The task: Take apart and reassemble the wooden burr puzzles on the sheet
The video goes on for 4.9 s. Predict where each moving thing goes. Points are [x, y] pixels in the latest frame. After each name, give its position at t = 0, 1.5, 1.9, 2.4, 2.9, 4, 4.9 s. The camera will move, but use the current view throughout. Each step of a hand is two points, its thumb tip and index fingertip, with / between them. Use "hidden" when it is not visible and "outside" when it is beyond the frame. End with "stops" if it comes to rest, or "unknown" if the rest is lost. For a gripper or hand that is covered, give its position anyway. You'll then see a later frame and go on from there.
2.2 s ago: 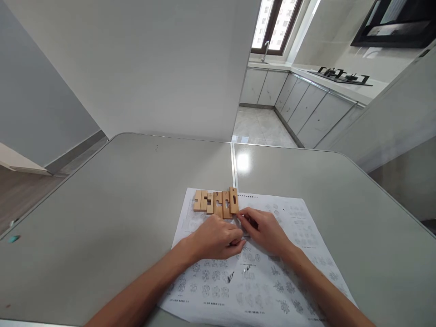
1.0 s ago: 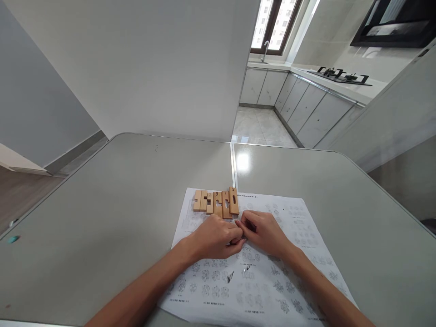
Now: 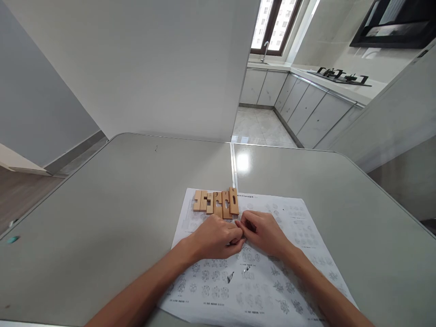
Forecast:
short-notched wooden puzzle piece: [197, 200] hidden hidden hidden hidden [215, 216] [201, 191]
C-notched wooden puzzle piece: [203, 201] hidden hidden hidden [216, 212] [222, 220] [222, 224]
C-notched wooden puzzle piece: [210, 203] [209, 201] [208, 198] [204, 195] [221, 210] [228, 222] [234, 217]
left hand: [240, 239]/[229, 245] [221, 202]/[214, 188] [217, 198]/[211, 192] [213, 196]/[206, 192] [227, 212]/[224, 204] [221, 222]/[221, 199] [195, 180]/[203, 201]
right hand: [239, 221]/[250, 232] [239, 221]/[250, 230] [240, 220]/[250, 230] [239, 220]/[251, 230] [240, 220]/[251, 229] [233, 237]/[232, 213] [236, 228]/[236, 207]

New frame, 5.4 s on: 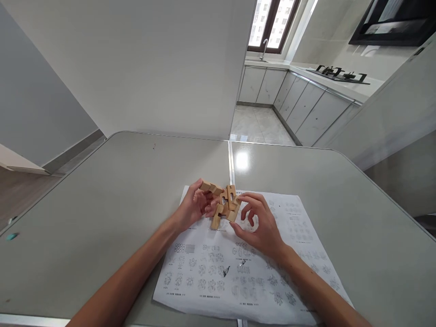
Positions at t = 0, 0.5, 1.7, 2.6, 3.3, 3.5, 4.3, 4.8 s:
short-notched wooden puzzle piece: [211, 189] [218, 194] [233, 199] [235, 209] [235, 211] [236, 210] [236, 211] [218, 195]
C-notched wooden puzzle piece: [234, 212] [233, 211] [238, 203] [235, 204] [235, 205] [235, 205] [234, 206] [241, 195]
left hand: [205, 179]/[221, 198] [215, 198]/[229, 191] [238, 213]/[239, 191] [243, 226]/[238, 193] [242, 225]/[237, 195] [242, 224]/[236, 196] [243, 225]/[235, 197] [226, 204]/[217, 183]
right hand: [235, 220]/[238, 202] [234, 222]/[238, 202] [239, 208]/[242, 194] [241, 209]/[240, 211] [242, 209]/[240, 206] [242, 209]/[240, 206] [242, 211]/[240, 208] [252, 199]/[246, 202]

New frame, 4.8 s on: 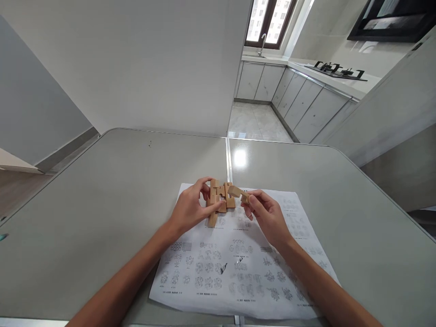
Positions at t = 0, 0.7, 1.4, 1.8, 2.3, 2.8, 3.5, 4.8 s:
short-notched wooden puzzle piece: [214, 193] [198, 192] stops
C-notched wooden puzzle piece: [213, 219] [213, 219] [221, 209] [225, 203] [215, 191] [224, 209] [233, 222] [219, 200]
C-notched wooden puzzle piece: [238, 193] [239, 191] [237, 193] [237, 195] [242, 194] [237, 221] [232, 220] [214, 200]
left hand: [223, 202]/[214, 180] [202, 190]/[199, 182] [227, 230]/[226, 198] [231, 214]/[229, 187] [204, 174]/[230, 197] [222, 193]/[234, 227] [229, 199]/[241, 230] [209, 184]/[230, 207]
right hand: [249, 197]/[244, 199] [249, 194]/[246, 201] [248, 196]/[244, 201] [247, 199]/[243, 197] [251, 198]/[247, 193] [244, 212]/[239, 203] [240, 213]/[234, 206] [240, 209]/[233, 202]

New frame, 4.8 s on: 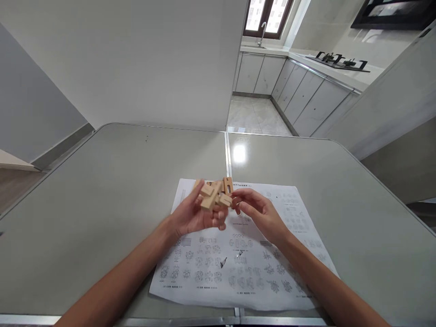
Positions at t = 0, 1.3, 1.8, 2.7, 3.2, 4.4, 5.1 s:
short-notched wooden puzzle piece: [196, 184] [209, 208] [210, 217] [226, 214] [225, 221] [224, 218] [235, 202]
C-notched wooden puzzle piece: [217, 195] [207, 180] [207, 185] [213, 187] [219, 195] [223, 196] [224, 198]
C-notched wooden puzzle piece: [212, 195] [204, 181] [204, 185] [212, 182] [218, 188] [218, 187] [221, 189]
left hand: [207, 178]/[228, 202] [198, 168]/[212, 186] [198, 171]/[213, 190] [220, 185]/[214, 203] [225, 192]/[228, 191] [219, 184]/[222, 194] [224, 189]/[227, 198]
right hand: [238, 204]/[231, 197] [225, 220]/[216, 212] [216, 236]/[213, 233] [237, 204]/[231, 194] [234, 209]/[225, 193] [233, 211]/[226, 192] [246, 196]/[239, 190]

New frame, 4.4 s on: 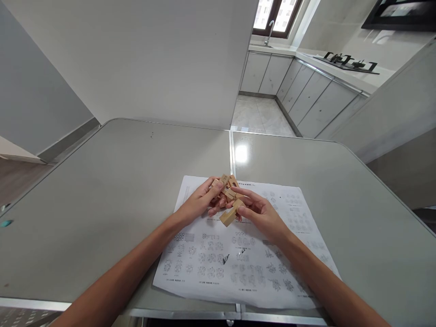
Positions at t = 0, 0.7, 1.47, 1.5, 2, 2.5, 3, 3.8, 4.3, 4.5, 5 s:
short-notched wooden puzzle piece: [231, 213] [242, 197] [234, 193] [234, 193] [233, 195] [232, 190] [234, 196] [235, 194] [236, 197] [236, 198] [237, 201]
C-notched wooden puzzle piece: [227, 193] [228, 195] [230, 200] [230, 200] [229, 202] [230, 201] [232, 206] stops
C-notched wooden puzzle piece: [222, 183] [226, 186] [223, 194] [223, 194] [222, 196] hidden hidden [227, 197] [229, 196] [229, 197] [232, 199]
left hand: [224, 181]/[226, 191] [228, 185]/[231, 195] [227, 186]/[239, 193] [227, 187]/[239, 192] [225, 187]/[237, 194] [228, 188]/[238, 185] [230, 195]/[238, 189] [240, 215]/[231, 185] [241, 213]/[239, 184] [241, 214]/[239, 185] [241, 216]/[238, 189]
right hand: [237, 208]/[230, 190] [251, 193]/[244, 187] [240, 200]/[239, 196] [240, 200]/[239, 196] [239, 204]/[238, 199] [242, 198]/[237, 195] [239, 200]/[237, 197] [243, 193]/[234, 192] [244, 194]/[235, 187] [245, 192]/[235, 189] [245, 193]/[240, 200]

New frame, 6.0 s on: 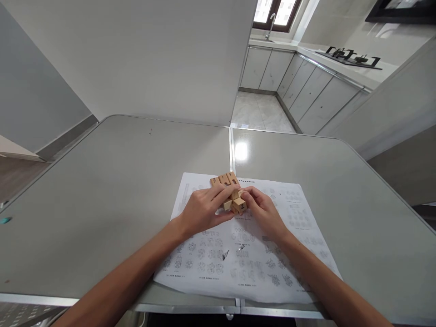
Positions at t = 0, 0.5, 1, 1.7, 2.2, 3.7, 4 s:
short-notched wooden puzzle piece: [238, 203] [236, 202] [271, 170] [285, 175] stops
C-notched wooden puzzle piece: [234, 203] [232, 201] [271, 172] [286, 177] stops
C-notched wooden puzzle piece: [230, 203] [229, 199] [273, 172] [288, 178] stops
wooden puzzle piece with closed slot: [232, 178] [232, 178] [232, 178] [232, 178] [232, 178] [241, 185] [242, 184]
left hand: [237, 208]/[238, 190] [238, 209]/[238, 184] [233, 206]/[229, 175] [232, 205]/[229, 179] [232, 204]/[229, 180] [224, 203]/[222, 172] [228, 203]/[224, 171]
right hand: [242, 191]/[237, 199] [241, 190]/[242, 202] [266, 176]/[271, 177] [282, 177]/[286, 178] [283, 177]/[288, 177] [245, 193]/[246, 187] [246, 189]/[245, 192]

